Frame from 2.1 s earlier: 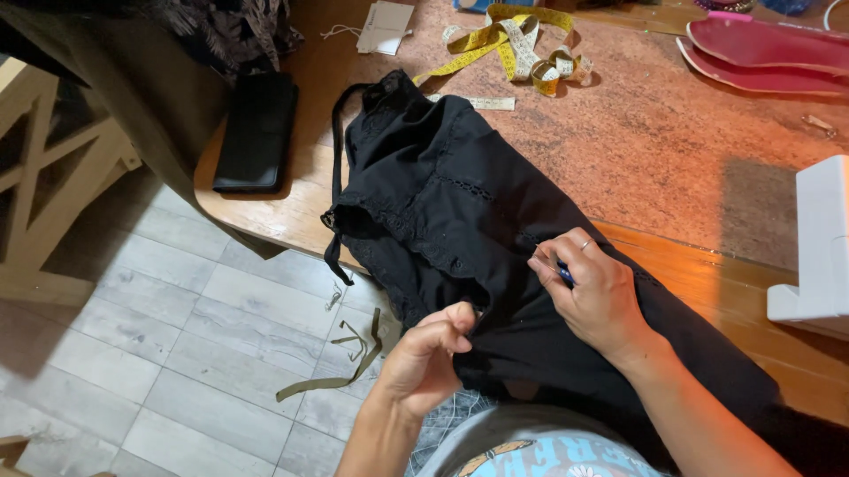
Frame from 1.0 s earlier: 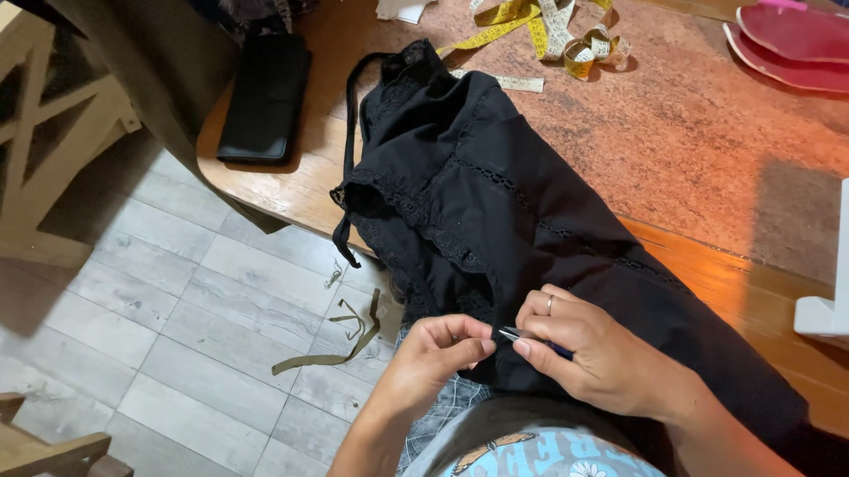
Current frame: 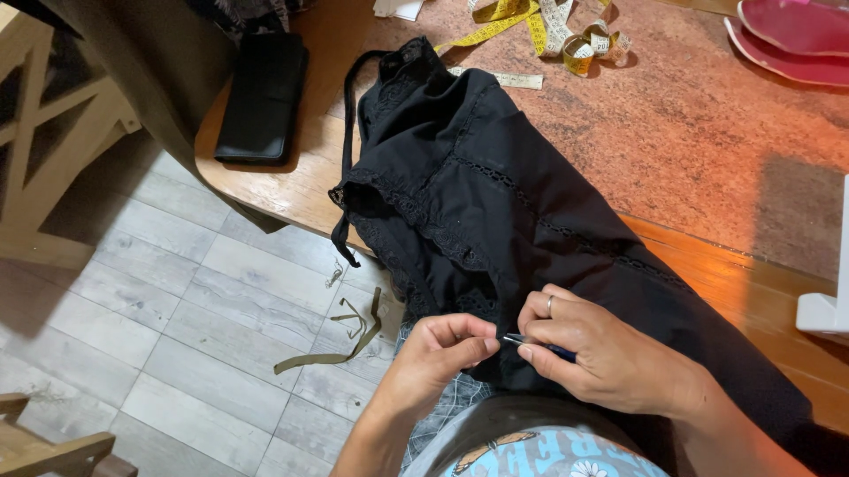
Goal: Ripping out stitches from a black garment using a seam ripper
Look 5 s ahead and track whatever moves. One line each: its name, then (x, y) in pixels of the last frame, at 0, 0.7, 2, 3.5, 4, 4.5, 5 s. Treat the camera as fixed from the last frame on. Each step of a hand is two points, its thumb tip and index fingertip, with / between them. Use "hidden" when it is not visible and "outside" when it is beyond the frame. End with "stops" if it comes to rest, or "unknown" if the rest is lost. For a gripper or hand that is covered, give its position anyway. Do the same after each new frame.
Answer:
blue-handled seam ripper: (540, 344) (540, 343) (541, 341) (538, 341) (547, 320) (539, 344) (537, 343)
right hand: (517, 349)/(541, 365) (517, 346)/(536, 364) (517, 342)/(537, 360) (516, 344)/(538, 359) (522, 323)/(523, 335) (515, 349)/(538, 365) (513, 345)/(534, 361)

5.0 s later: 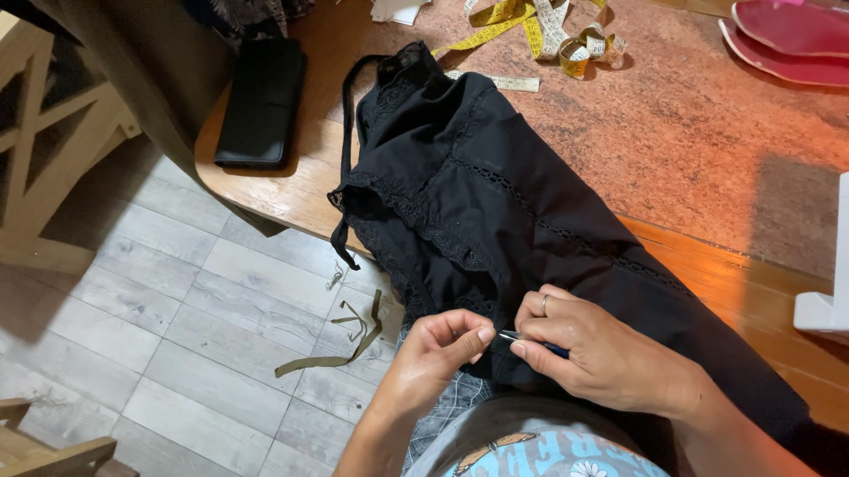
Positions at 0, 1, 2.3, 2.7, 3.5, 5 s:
blue-handled seam ripper: (535, 343) (535, 343) (533, 342) (526, 341) (537, 310) (524, 333)
right hand: (510, 346)/(532, 362) (510, 346)/(531, 363) (511, 344)/(531, 360) (504, 345)/(531, 360) (508, 314)/(507, 298) (502, 335)/(506, 349)

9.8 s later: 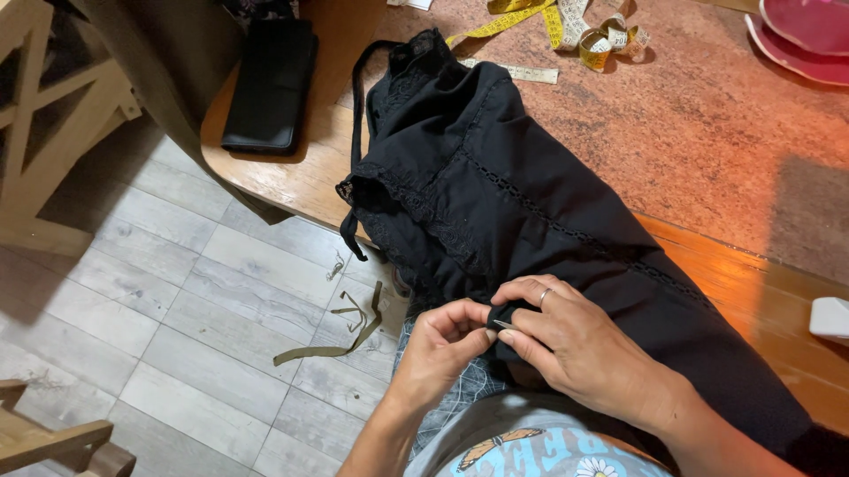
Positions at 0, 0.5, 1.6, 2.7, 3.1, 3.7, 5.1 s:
right hand: (504, 335)/(509, 342) (514, 325)/(497, 305) (510, 336)/(515, 347) (511, 336)/(514, 347) (510, 336)/(515, 347) (510, 323)/(498, 308) (512, 333)/(512, 342)

